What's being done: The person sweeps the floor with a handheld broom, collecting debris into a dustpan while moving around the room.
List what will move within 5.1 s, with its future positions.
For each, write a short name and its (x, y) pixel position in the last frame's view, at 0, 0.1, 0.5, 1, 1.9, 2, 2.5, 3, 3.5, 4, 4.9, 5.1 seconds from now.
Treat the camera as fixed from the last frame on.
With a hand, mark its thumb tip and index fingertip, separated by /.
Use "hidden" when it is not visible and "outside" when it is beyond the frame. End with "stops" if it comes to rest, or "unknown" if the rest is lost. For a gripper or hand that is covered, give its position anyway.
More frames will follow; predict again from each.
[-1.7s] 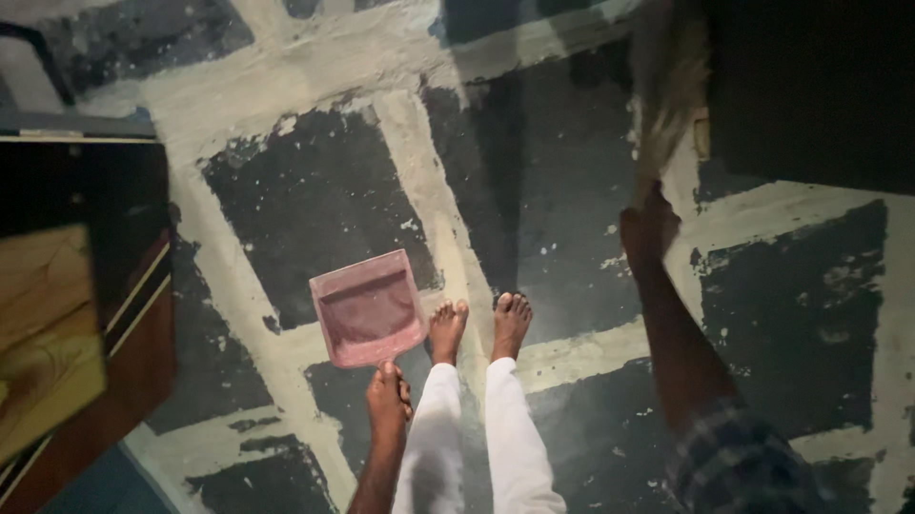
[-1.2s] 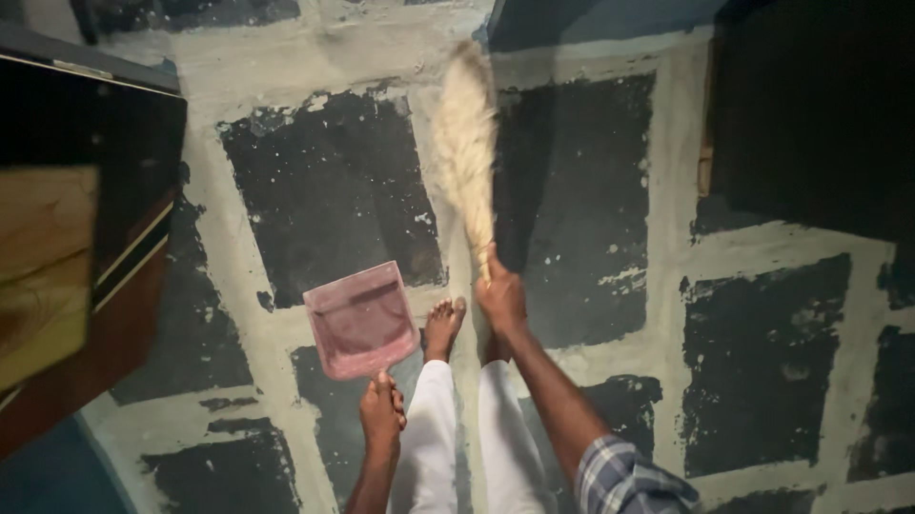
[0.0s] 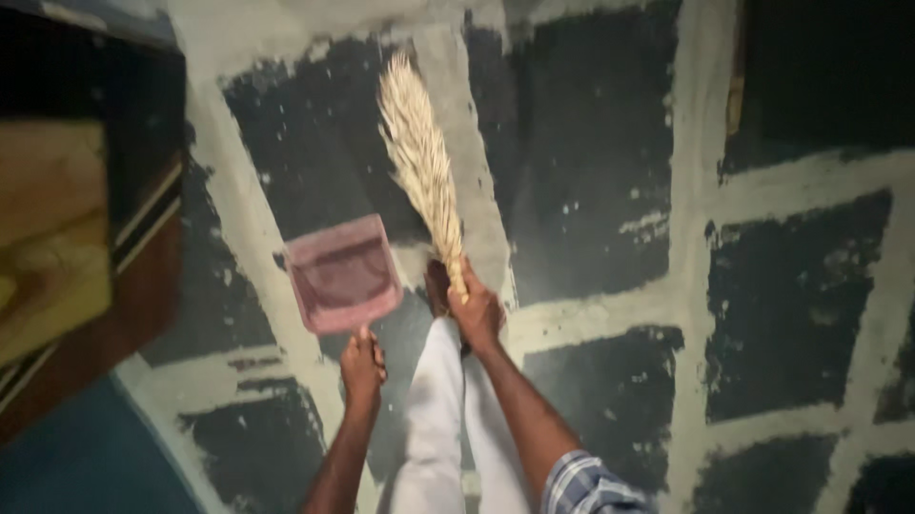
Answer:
pink plastic dustpan: (343, 276) (341, 282) (367, 299) (324, 306) (252, 328) (244, 330) (225, 328) (262, 306) (276, 276) (266, 296) (236, 287) (228, 277)
straw hand broom: (425, 171) (449, 167) (694, 230) (446, 222) (457, 262) (410, 260) (448, 149) (381, 152) (533, 200) (437, 256) (396, 290) (412, 219)
left hand: (363, 329)/(374, 343) (363, 337)/(375, 348) (383, 353)/(395, 365) (340, 359)/(354, 371) (267, 379)/(282, 392) (259, 382)/(275, 394) (237, 383)/(259, 389) (281, 359)/(297, 364) (296, 335)/(312, 341) (275, 356)/(289, 366) (242, 348)/(258, 361) (240, 338)/(259, 348)
right hand: (452, 294)/(466, 263) (476, 292)/(488, 275) (652, 322)/(667, 305) (453, 332)/(472, 304) (446, 368)/(464, 343) (408, 367)/(431, 340) (449, 272)/(471, 242) (446, 263)/(450, 229) (525, 305)/(536, 294) (430, 392)/(457, 358) (347, 405)/(383, 374) (399, 364)/(429, 330)

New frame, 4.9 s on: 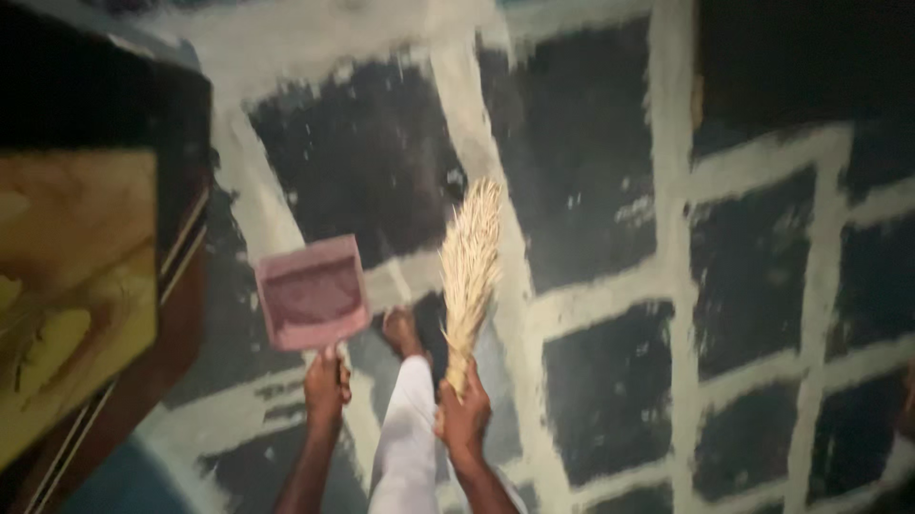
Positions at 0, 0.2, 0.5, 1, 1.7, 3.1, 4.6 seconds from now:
pink plastic dustpan: (313, 294) (311, 283) (308, 250) (362, 186) (314, 205) (348, 238) (336, 249)
straw hand broom: (470, 278) (485, 213) outside outside outside outside (375, 145)
left hand: (327, 350)/(340, 362) (328, 339)/(345, 348) (330, 301)/(348, 313) (393, 233)/(410, 239) (358, 243)/(377, 248) (385, 273)/(404, 276) (377, 290)/(397, 298)
right hand: (444, 385)/(467, 355) (489, 341)/(509, 309) (491, 153)/(509, 105) outside (507, 112)/(518, 71) outside (505, 184)/(481, 154)

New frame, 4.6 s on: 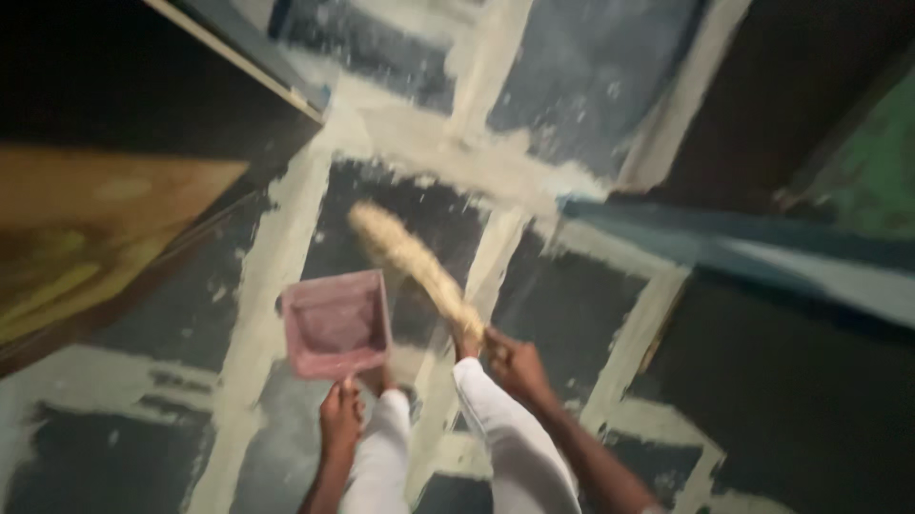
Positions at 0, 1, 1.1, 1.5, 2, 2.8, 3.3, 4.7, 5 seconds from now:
pink plastic dustpan: (336, 326) (426, 187) (423, 182) (396, 164) (395, 198) (381, 246) (424, 280) (374, 309) (365, 308)
straw hand broom: (419, 268) (623, 24) (567, 37) (456, 123) outside (450, 171) (265, 14) (528, 106) (503, 117)
left hand: (347, 381)/(358, 395) (443, 225)/(453, 233) (442, 219)/(454, 228) (416, 206)/(428, 216) (417, 233)/(429, 242) (405, 286)/(418, 291) (442, 307)/(456, 313) (385, 363)/(397, 375) (381, 362)/(394, 374)
right hand: (494, 361)/(490, 327) (590, 132)/(611, 112) (579, 123)/(583, 113) (573, 141)/(554, 119) (582, 48)/(595, 23) (560, 229)/(550, 198) (346, 55)/(317, 23) (585, 217)/(588, 185) (567, 213)/(561, 185)

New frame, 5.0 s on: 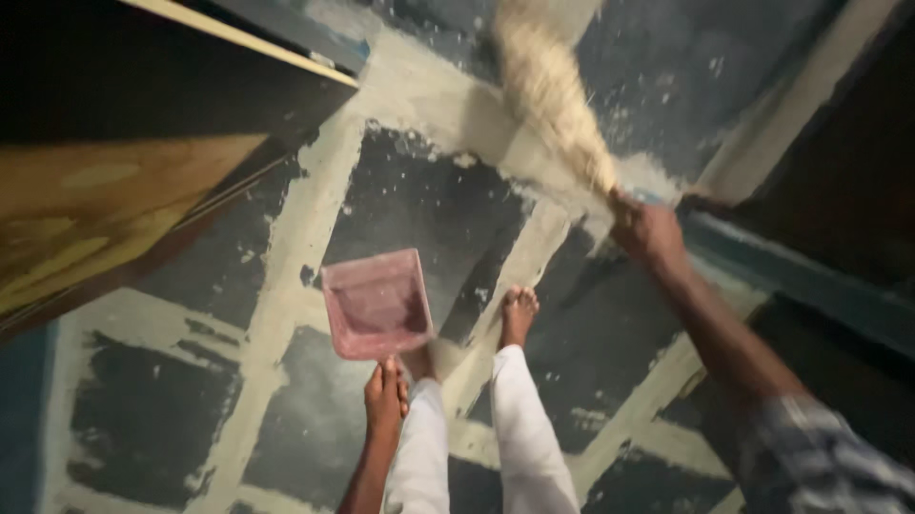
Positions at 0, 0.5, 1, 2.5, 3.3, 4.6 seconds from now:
pink plastic dustpan: (377, 306) (420, 288) (423, 291) (342, 366) (332, 397) (351, 449)
straw hand broom: (555, 103) (373, 27) (451, 109) (612, 192) (506, 290) (508, 388)
left hand: (387, 366)/(400, 379) (431, 348)/(442, 358) (434, 355)/(444, 366) (356, 423)/(369, 433) (333, 459)/(344, 471) (349, 512)/outside
right hand: (618, 226)/(616, 191) (463, 80)/(430, 50) (558, 174)/(530, 151) (624, 312)/(645, 285) (531, 425)/(545, 396) (517, 504)/(531, 475)

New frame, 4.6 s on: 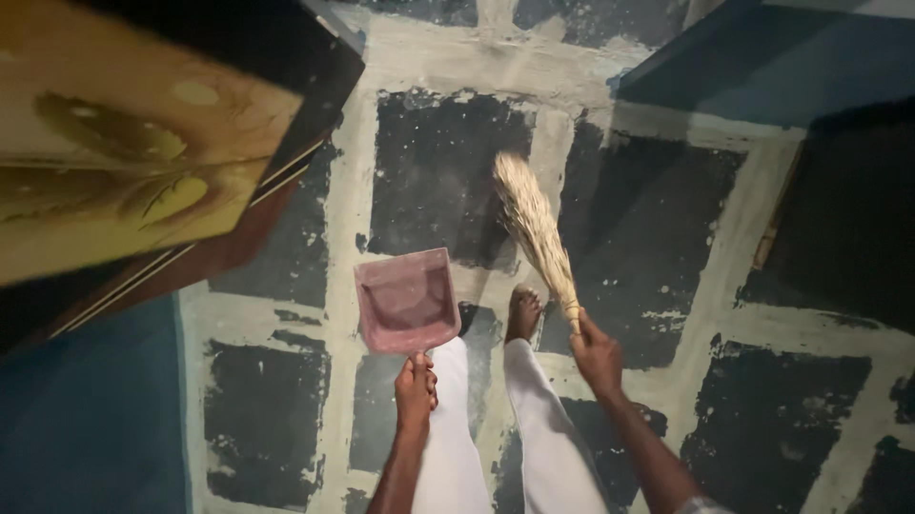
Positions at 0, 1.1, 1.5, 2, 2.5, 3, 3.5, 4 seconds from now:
pink plastic dustpan: (407, 303) (111, 460) outside outside outside outside outside outside
straw hand broom: (536, 236) (395, 365) outside outside outside outside outside outside
door with yellow rose panel: (150, 150) (150, 150) (150, 150) (150, 150) (150, 150) outside outside outside
left hand: (417, 354)/(429, 368) outside outside outside outside outside outside outside
right hand: (572, 337)/(580, 311) (443, 452)/(435, 411) outside outside outside outside outside outside

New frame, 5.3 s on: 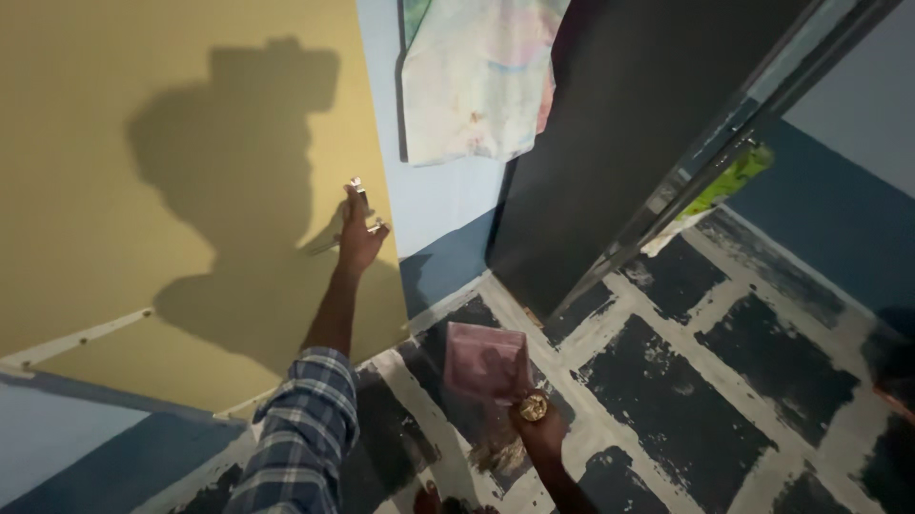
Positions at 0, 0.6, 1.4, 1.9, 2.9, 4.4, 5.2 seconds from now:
pink plastic dustpan: (486, 364) (467, 344) (393, 410) outside outside outside outside
straw hand broom: (512, 435) (494, 412) (457, 442) (401, 505) outside outside outside
door with yellow rose panel: (200, 200) (210, 203) (266, 235) stops
left hand: (388, 227)/(345, 184) (374, 196)/(335, 166) (416, 443)/(432, 443) outside outside outside outside
right hand: (515, 406)/(523, 393) (493, 388)/(498, 380) (442, 428)/(437, 411) (406, 501)/(381, 473) outside outside outside

